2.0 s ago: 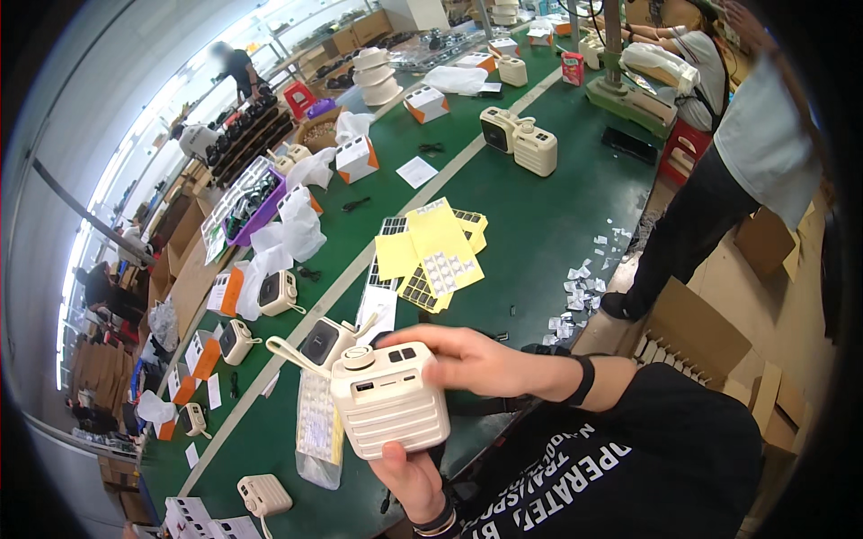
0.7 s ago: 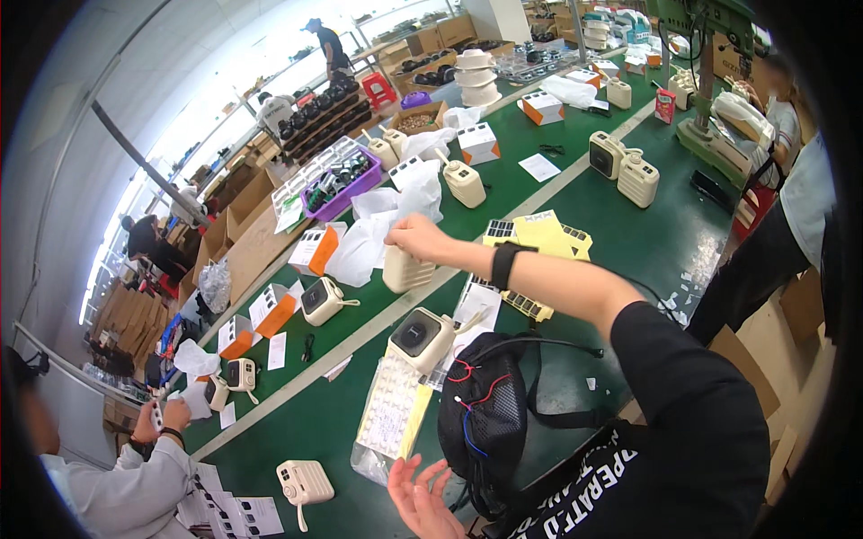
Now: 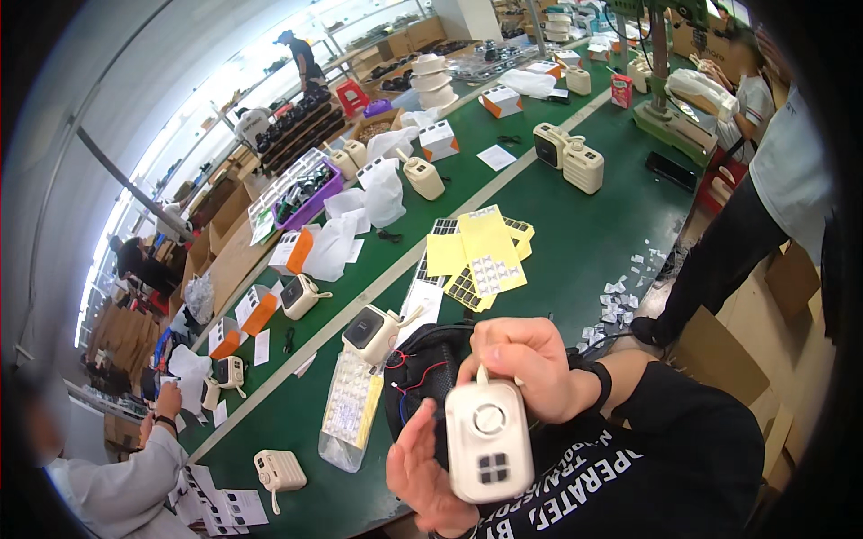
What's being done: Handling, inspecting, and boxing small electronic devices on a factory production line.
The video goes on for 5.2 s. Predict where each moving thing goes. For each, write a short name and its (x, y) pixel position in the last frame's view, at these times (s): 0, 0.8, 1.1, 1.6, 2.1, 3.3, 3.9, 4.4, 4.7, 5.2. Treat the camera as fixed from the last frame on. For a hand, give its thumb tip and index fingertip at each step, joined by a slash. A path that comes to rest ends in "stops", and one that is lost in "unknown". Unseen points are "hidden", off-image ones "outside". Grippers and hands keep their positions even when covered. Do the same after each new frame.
cream portable speaker: (488, 439) (423, 420) (404, 419) (402, 394) (388, 432) (544, 200) (418, 191) (400, 194) stops
cream portable speaker: (299, 295) (299, 295) (299, 295) (299, 295) (299, 295) (299, 295) (299, 295) (305, 266) (306, 267) (328, 469)
left hand: (459, 506)/(372, 441) (394, 445)/(370, 405) (347, 427)/(377, 391) (351, 429)/(379, 385) (359, 480)/(366, 411) (369, 481)/(357, 445) (344, 484)/(339, 459) (325, 498)/(322, 480) (319, 501)/(318, 483) (330, 519)/(296, 472)
right hand: (483, 358)/(503, 384) (432, 397)/(411, 350) (437, 401)/(407, 348) (428, 438)/(417, 332) (423, 445)/(401, 368) (546, 212)/(573, 188) (434, 199)/(456, 178) (323, 270)/(356, 240) (324, 278)/(345, 241) (365, 493)/(298, 483)

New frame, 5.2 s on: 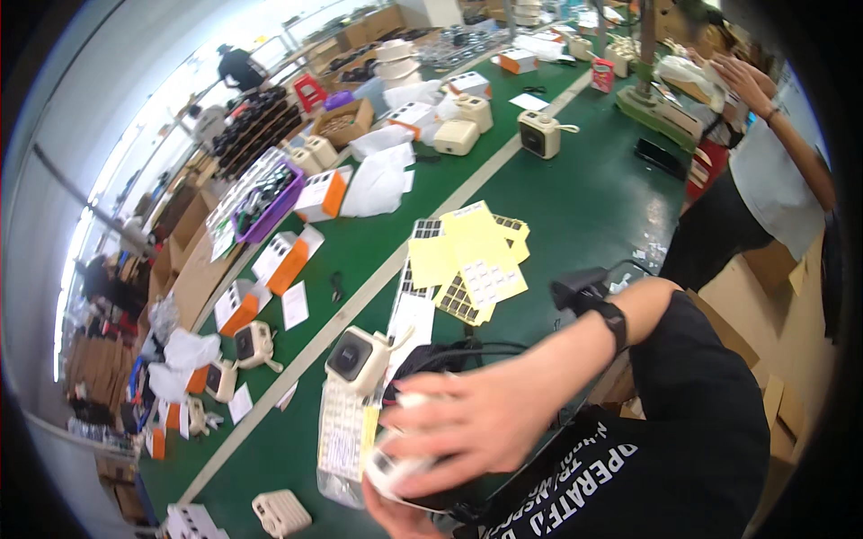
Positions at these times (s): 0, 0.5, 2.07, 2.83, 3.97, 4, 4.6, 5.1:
cream portable speaker: (407, 451) (449, 514) (413, 532) outside (520, 205) (514, 207) (515, 234) (515, 234)
left hand: (435, 509)/(363, 469) outside/(377, 498) outside/(345, 496) outside/(329, 499) outside/(310, 518) outside/(308, 517) outside/(288, 535) outside/(290, 530)
right hand: (471, 461)/(400, 473) (517, 530)/(464, 471) outside/(376, 459) outside/(357, 518) (511, 212)/(535, 178) (497, 215)/(515, 178) (260, 330)/(291, 301) (251, 359)/(278, 323)

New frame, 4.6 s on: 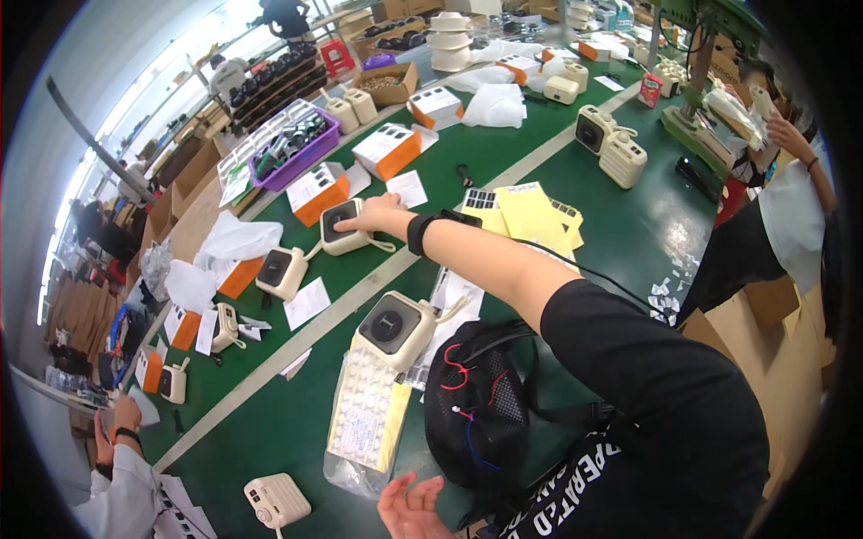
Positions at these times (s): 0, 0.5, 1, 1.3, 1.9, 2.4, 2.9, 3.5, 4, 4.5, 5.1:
cream portable speaker: (345, 226) (335, 241) (335, 237) (380, 205) outside outside (471, 538) outside outside outside (623, 262)
left hand: (408, 522)/(399, 478) (400, 508)/(383, 476) (377, 508)/(357, 484) outside/(374, 512) (576, 536)/outside outside/(440, 470) (370, 533)/(433, 477) outside/(368, 515) outside/(340, 495) outside/(356, 507) outside
right hand: (339, 229)/(374, 207) (324, 259)/(359, 226) (329, 262)/(353, 221) (372, 241)/(382, 187) (633, 514)/(617, 485) (623, 516)/(556, 419) outside/(464, 444) outside/(435, 509) outside/(441, 500) outside/(449, 534) (614, 271)/(637, 236)

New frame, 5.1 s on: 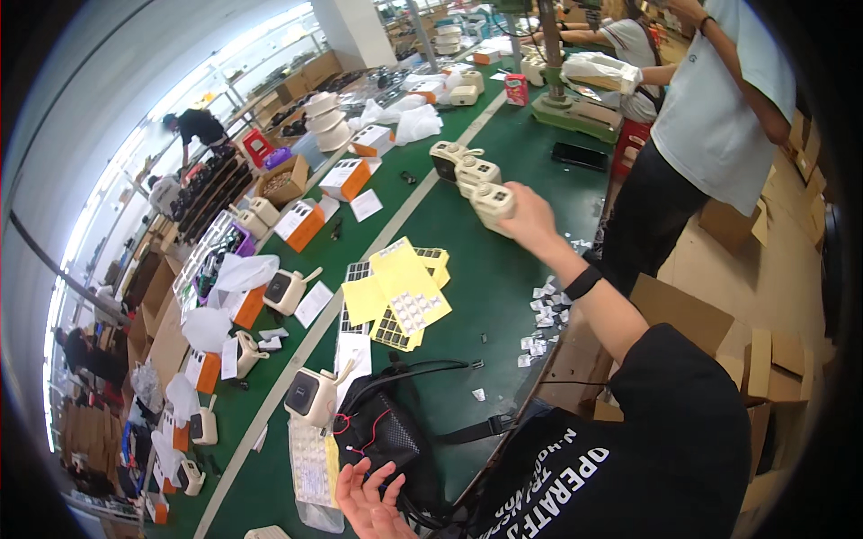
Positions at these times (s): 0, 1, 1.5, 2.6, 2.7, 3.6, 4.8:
cream portable speaker: (494, 206) (486, 223) (486, 223) hidden hidden hidden hidden
cream portable speaker: (285, 291) (291, 284) (278, 383) (349, 520) (342, 522) outside outside
left hand: (377, 500)/(348, 467) (346, 532)/(333, 512) (350, 515)/(357, 480) (302, 517)/(322, 475) (298, 516)/(320, 478) outside/(278, 518) outside/(263, 521)
right hand: (500, 218)/(507, 189) (313, 268)/(317, 263) (305, 307)/(315, 323) (388, 508)/(334, 441) (387, 526)/(331, 443) outside/(315, 503) outside/(306, 525)

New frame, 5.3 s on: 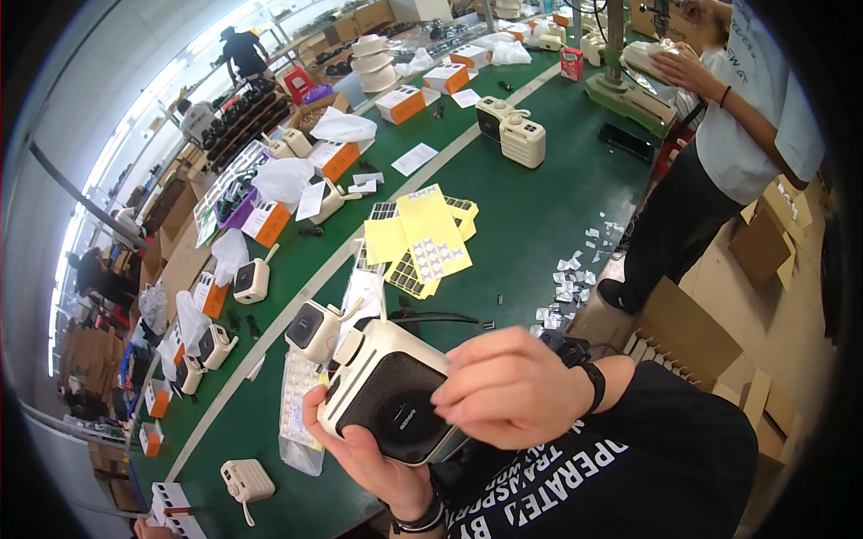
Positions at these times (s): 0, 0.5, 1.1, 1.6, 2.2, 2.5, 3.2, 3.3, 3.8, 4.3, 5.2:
cream portable speaker: (394, 393) (371, 421) (345, 443) (324, 455) (304, 482) (299, 494) (278, 518) (273, 526) (214, 412) (361, 160) (398, 131)
cream portable speaker: (325, 201) (325, 201) (325, 201) (325, 201) (325, 201) (325, 201) (325, 201) (325, 201) (325, 201) (325, 201) (326, 178)
left hand: (332, 432)/(318, 382) (332, 475)/(295, 424) (335, 486)/(277, 450) (307, 487)/(274, 443) (279, 453)/(281, 419) (279, 467)/(277, 431) (273, 491)/(263, 453) (278, 498)/(264, 460) unknown
right hand: (454, 401)/(452, 387) (440, 442)/(428, 431) (406, 451)/(407, 450) (386, 457)/(370, 456) (354, 484)/(353, 467) (340, 483)/(323, 458) (330, 502)/(293, 459) (322, 510)/(297, 416) (299, 353)/(305, 299) (363, 171)/(375, 141) (334, 185)/(364, 163)

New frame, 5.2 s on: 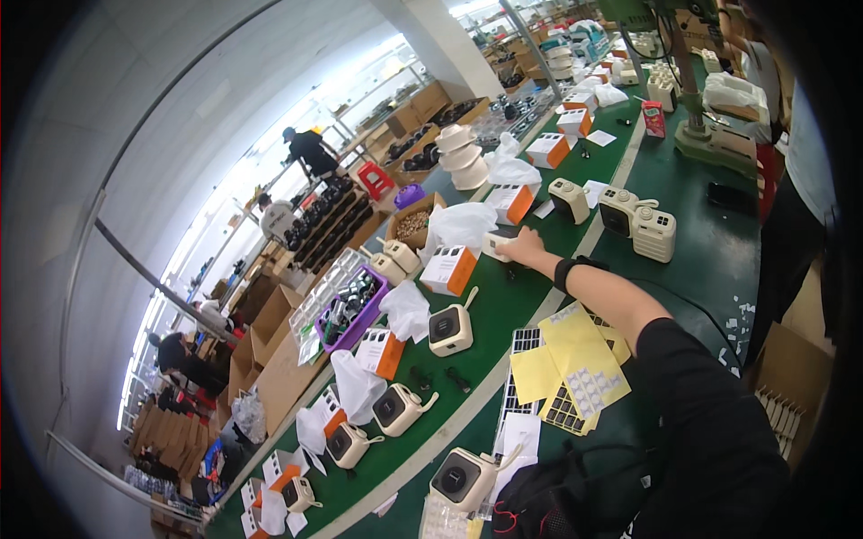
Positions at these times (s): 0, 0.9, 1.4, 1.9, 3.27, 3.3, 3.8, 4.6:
cream portable speaker: (502, 245) outside outside outside outside outside (484, 333) (503, 279)
cream portable speaker: (450, 329) (455, 311) (492, 338) (599, 408) (596, 419) stops
cream portable speaker: (396, 408) (396, 408) (396, 408) (396, 408) (396, 408) (396, 408) (396, 408) (428, 354)
right hand: (494, 258)/(515, 234) (464, 338)/(452, 292) (504, 366)/(495, 312) (611, 434)/(602, 375) outside outside (495, 343)/(503, 302) (427, 373)/(440, 329)

